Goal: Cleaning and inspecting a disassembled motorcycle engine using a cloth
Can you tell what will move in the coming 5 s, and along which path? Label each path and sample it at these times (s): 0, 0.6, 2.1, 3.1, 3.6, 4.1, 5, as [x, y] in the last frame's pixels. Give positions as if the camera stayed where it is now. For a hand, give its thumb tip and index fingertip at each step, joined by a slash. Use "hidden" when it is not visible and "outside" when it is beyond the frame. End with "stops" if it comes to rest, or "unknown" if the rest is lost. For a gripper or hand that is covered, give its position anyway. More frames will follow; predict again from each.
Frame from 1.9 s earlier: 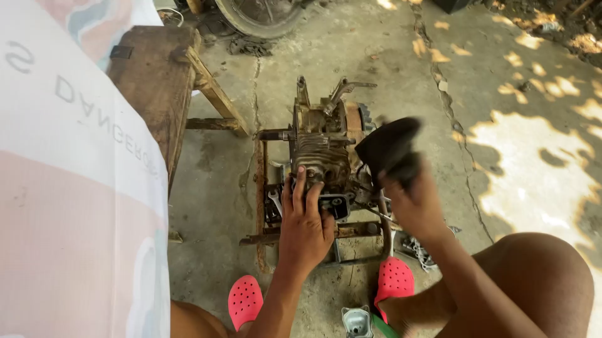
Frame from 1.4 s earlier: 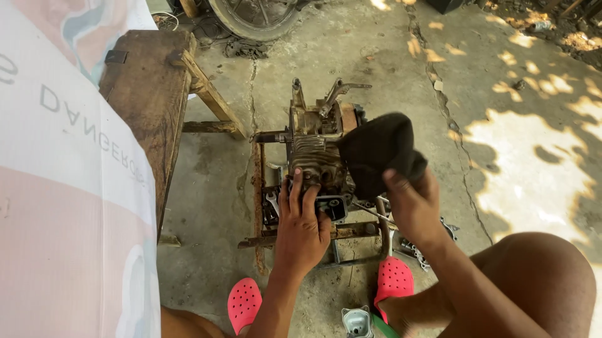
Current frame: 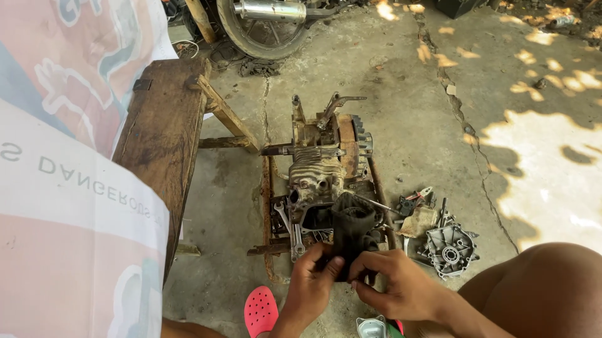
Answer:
black cloth: [354, 230] [304, 251] [335, 278] [348, 251] [341, 234] [349, 233] [334, 240]
left hand: [343, 263]/[347, 259] [270, 256]/[285, 227] [303, 253]/[313, 255] [321, 278]/[322, 265] [319, 283]/[321, 268] [322, 287]/[321, 276] [322, 285]/[323, 280]
right hand: [360, 289]/[355, 284] [343, 257]/[337, 224] [371, 268]/[372, 267] [366, 259]/[360, 233] [348, 235]/[343, 263] [344, 266]/[348, 271] [340, 252]/[329, 244]

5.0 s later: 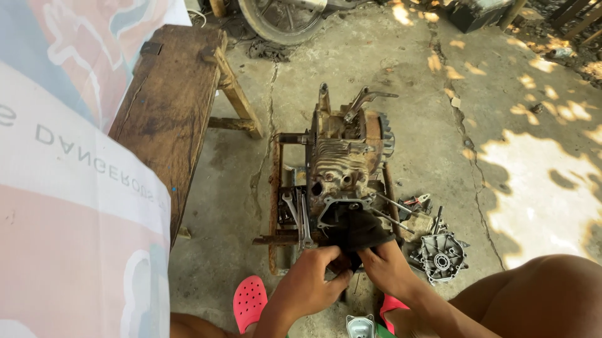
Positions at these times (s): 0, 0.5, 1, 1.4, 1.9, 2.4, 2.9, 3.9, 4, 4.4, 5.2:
black cloth: [357, 233] [350, 228] [360, 235] [339, 224] [347, 221] [349, 228] [350, 225] [355, 226] [358, 232] [365, 251] [350, 231]
left hand: [346, 277]/[345, 272] [359, 292]/[350, 287] [359, 283]/[362, 279] [342, 271]/[339, 222] [369, 260]/[343, 216] [357, 248]/[345, 212] [362, 248]/[347, 209] [339, 210]/[347, 221] [339, 212]/[341, 223] [354, 240]/[350, 258] [365, 255]/[363, 237]
right hand: [360, 246]/[349, 237] [342, 254]/[342, 261] [367, 263]/[363, 265] [345, 256]/[337, 228] [366, 237]/[358, 220] [374, 217]/[384, 190] [377, 209]/[380, 191] stops

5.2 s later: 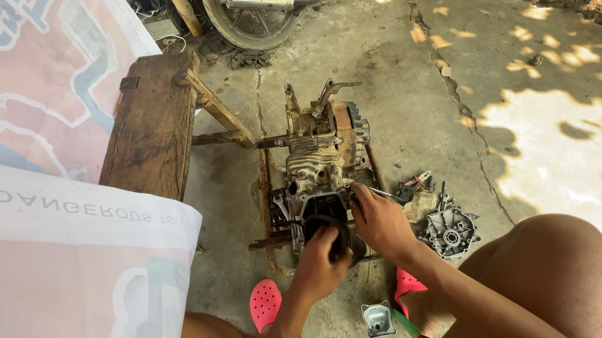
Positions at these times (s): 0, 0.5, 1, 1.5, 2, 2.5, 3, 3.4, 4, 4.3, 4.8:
left hand: [349, 255]/[345, 237] [335, 258]/[322, 239] [329, 252]/[316, 243] [345, 254]/[337, 226] [353, 252]/[349, 245] [343, 248]/[336, 238] [325, 243]/[308, 230] [326, 249]/[310, 241] [331, 256]/[321, 243] [333, 255]/[316, 247] [329, 246]/[312, 241]

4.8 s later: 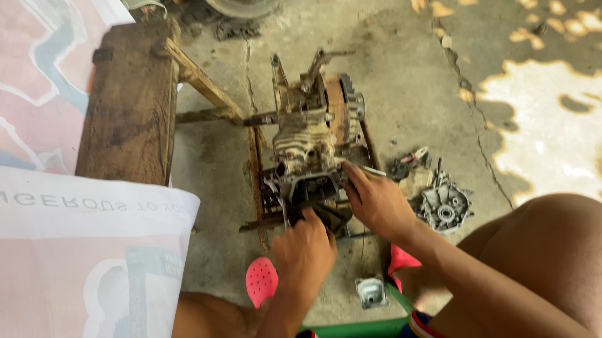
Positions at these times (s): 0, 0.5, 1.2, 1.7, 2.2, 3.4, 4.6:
black cloth: [325, 216] [326, 212] [322, 221] [326, 256] [304, 216] [305, 211] [296, 205]
left hand: [323, 229]/[305, 224] [321, 218]/[305, 218] [325, 245]/[319, 232] [304, 220]/[297, 222] [284, 200]/[281, 170] [288, 201]/[279, 168] [277, 215]/[273, 204]
right hand: [348, 187]/[344, 163] [348, 183]/[345, 158] [351, 193]/[354, 181] [330, 245]/[326, 254] [304, 256]/[299, 202] [308, 264]/[296, 196] [305, 250]/[302, 214]

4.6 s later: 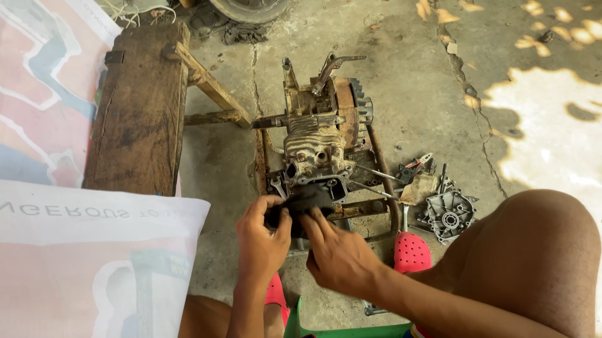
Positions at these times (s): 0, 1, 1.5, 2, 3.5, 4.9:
black cloth: [303, 206] [298, 227] [316, 194] [322, 197] [323, 203] [295, 215]
left hand: [285, 215]/[280, 204] [236, 197]/[247, 193] [318, 211]/[296, 162] [317, 209]/[300, 164] [316, 226]/[294, 234] [265, 185]/[252, 198]
right hand: [312, 250]/[309, 214] [330, 200]/[337, 189] [314, 175]/[324, 170] [317, 179]/[331, 174] [338, 187]/[347, 159] [339, 231]/[343, 234]

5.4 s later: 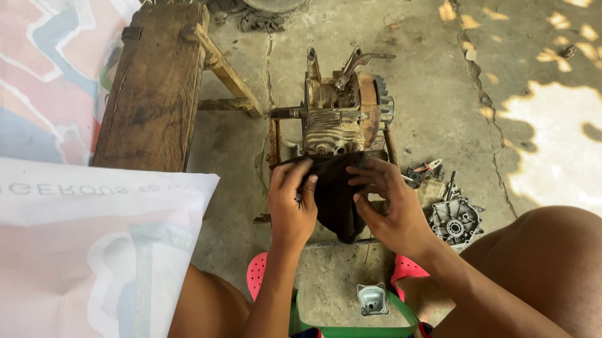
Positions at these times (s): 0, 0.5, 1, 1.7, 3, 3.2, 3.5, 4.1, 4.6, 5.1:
black cloth: [336, 192] [333, 193] [335, 194] [334, 190] [333, 191] [330, 192] [328, 187] [324, 195] [278, 200] [328, 164]
left hand: [311, 173]/[310, 159] [308, 170]/[308, 167] [315, 191]/[318, 181] [316, 188]/[317, 176] [316, 165]/[313, 154] [315, 171]/[315, 171] [293, 175]/[275, 160] [302, 166]/[301, 162] [211, 167]/[213, 169] [332, 196]/[322, 163]
right hand: [357, 196]/[366, 162] [355, 200]/[362, 166] [348, 204]/[353, 162] [341, 211]/[341, 173] [347, 202]/[341, 173] [348, 201]/[341, 173] [358, 182]/[371, 153] [345, 206]/[339, 199] [342, 230]/[336, 208] [349, 195]/[348, 163]

